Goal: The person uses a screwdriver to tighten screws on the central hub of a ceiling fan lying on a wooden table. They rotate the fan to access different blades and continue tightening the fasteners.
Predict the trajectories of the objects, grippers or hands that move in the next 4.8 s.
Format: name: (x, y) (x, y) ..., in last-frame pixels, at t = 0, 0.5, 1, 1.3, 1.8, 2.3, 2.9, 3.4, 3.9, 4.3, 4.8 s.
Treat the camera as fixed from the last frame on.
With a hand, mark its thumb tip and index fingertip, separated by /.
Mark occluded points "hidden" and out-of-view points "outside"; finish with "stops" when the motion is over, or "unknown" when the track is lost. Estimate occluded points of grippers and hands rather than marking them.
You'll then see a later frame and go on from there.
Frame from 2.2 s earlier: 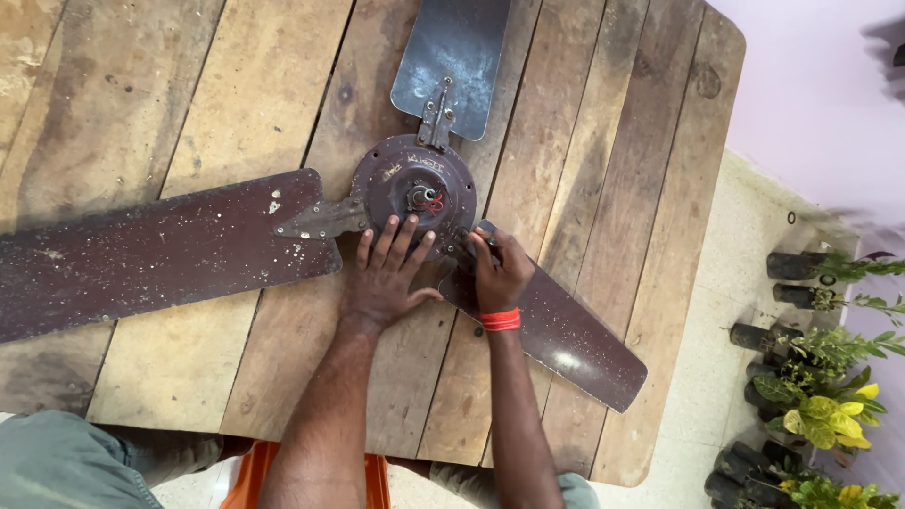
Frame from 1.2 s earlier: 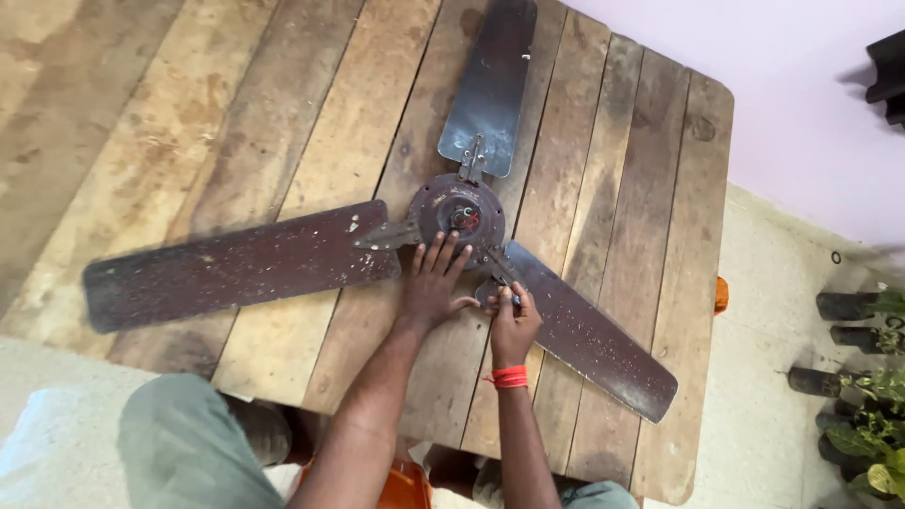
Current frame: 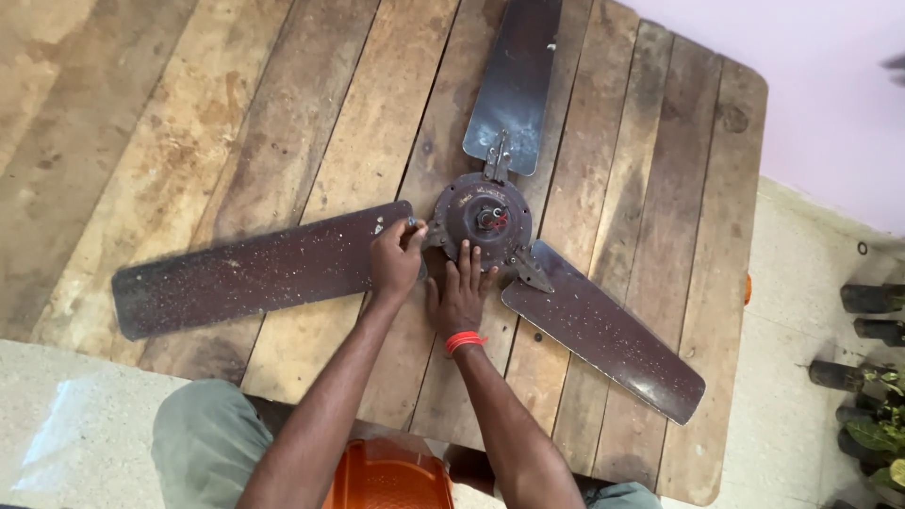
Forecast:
small screwdriver: (414, 225) (427, 210) (429, 211) (429, 212) (430, 215) (430, 217) stops
left hand: (422, 228)/(419, 221) (434, 213)/(433, 208) (439, 214)/(438, 186) (439, 216)/(437, 193) (438, 218)/(436, 201) (438, 222)/(433, 203) (441, 219)/(445, 200) (438, 221)/(439, 202) (448, 229)/(448, 208) (438, 220)/(443, 200) (440, 221)/(444, 204)
right hand: (430, 278)/(449, 258) (432, 284)/(440, 279) (430, 287)/(437, 282) stops

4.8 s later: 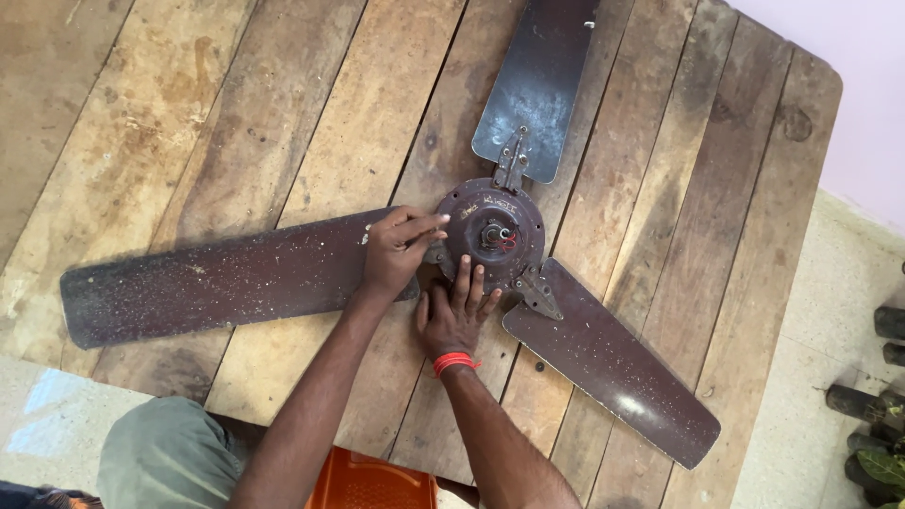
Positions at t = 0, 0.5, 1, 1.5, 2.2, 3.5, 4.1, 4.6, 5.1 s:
small screwdriver: (436, 230) (426, 237) (432, 254) (439, 256) (441, 262) (444, 260) (438, 268) (434, 268) (473, 183)
left hand: (439, 233)/(446, 215) (429, 239)/(432, 225) (431, 254)/(433, 241) (441, 257)/(449, 241) (443, 262)/(444, 251) (442, 263)/(445, 249) (436, 267)/(443, 253) (437, 273)/(437, 252) (479, 185)/(478, 175)
right hand: (424, 297)/(432, 294) (425, 297)/(432, 290) (426, 296)/(434, 279) (425, 295)/(438, 274) (426, 298)/(441, 269) (425, 300)/(442, 265) (426, 297)/(436, 273) (459, 243)/(527, 231) (474, 216)/(526, 213)

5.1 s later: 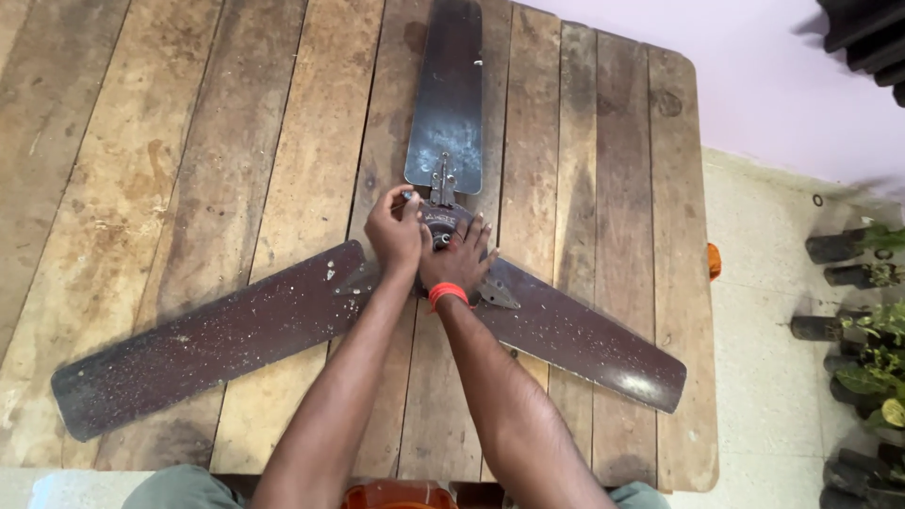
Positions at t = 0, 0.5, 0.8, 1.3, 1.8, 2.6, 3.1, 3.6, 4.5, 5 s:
small screwdriver: (410, 198) (415, 185) (424, 187) (424, 192) (435, 154) (430, 155) (434, 160) stops
left hand: (415, 197)/(412, 190) (419, 185)/(412, 176) (425, 190)/(423, 178) (428, 192)/(425, 185) (439, 154)/(438, 140) (439, 155)/(433, 144) (437, 158)/(439, 147) stops

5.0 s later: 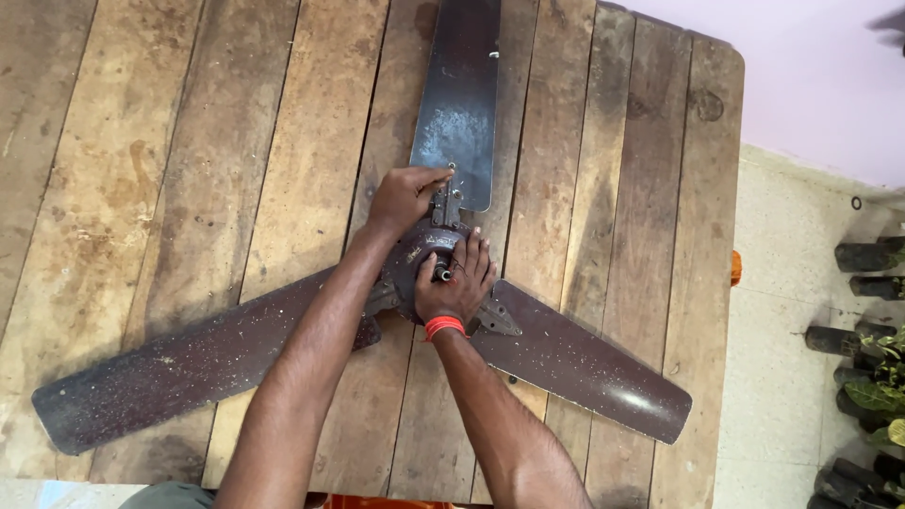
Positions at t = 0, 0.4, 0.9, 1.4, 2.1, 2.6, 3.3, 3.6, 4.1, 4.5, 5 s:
small screwdriver: (440, 187) (446, 175) (445, 171) (447, 177) (451, 175) (451, 169) (447, 169) (458, 164) (461, 179) stops
left hand: (444, 181)/(453, 167) (451, 183)/(455, 161) (449, 177)/(452, 167) (457, 184)/(460, 166) (454, 179)/(465, 159) (454, 180)/(466, 152) (442, 172)/(455, 156) (462, 168)/(468, 157) (465, 178)/(472, 170) (458, 179)/(479, 177) (476, 192)/(480, 179)

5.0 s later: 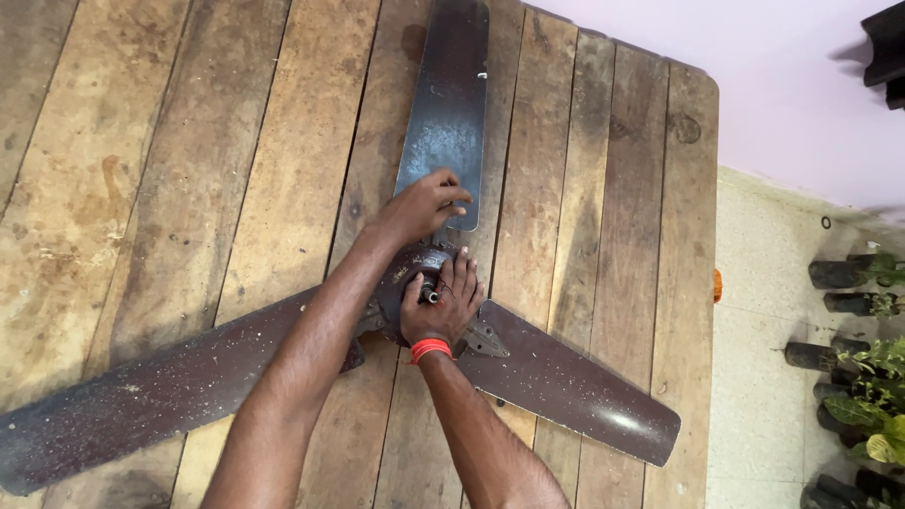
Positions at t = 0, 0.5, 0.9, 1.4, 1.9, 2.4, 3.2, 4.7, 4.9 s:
left hand: (462, 215)/(467, 202) (458, 207)/(468, 191) (469, 222)/(471, 201) (461, 206)/(473, 193) (455, 203)/(464, 174) (467, 215)/(472, 204) (465, 219)/(469, 196) (464, 204)/(478, 188) (467, 208)/(469, 191)

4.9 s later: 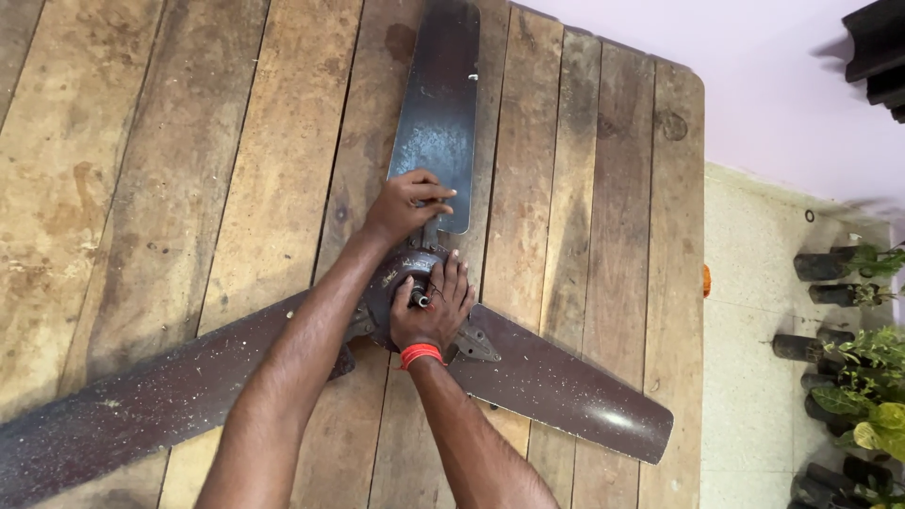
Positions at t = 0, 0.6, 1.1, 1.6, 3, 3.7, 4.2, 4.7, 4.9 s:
small screwdriver: (438, 201) (441, 202) (407, 237) (368, 327) (501, 383) (501, 399) (492, 394) stops
left hand: (452, 212)/(454, 195) (440, 206)/(459, 188) (407, 241)/(404, 227) (377, 335)/(370, 320) (422, 428)/(409, 361) (446, 392)/(442, 371) (439, 380)/(432, 371) (434, 342)/(429, 327) (434, 345)/(429, 332)
right hand: (408, 284)/(438, 263) (410, 281)/(440, 261) (410, 282)/(442, 260) (385, 303)/(443, 265) (495, 378)/(493, 369) (479, 401)/(489, 388) (477, 397)/(478, 395) (479, 398)/(480, 391) (480, 388)/(481, 382)

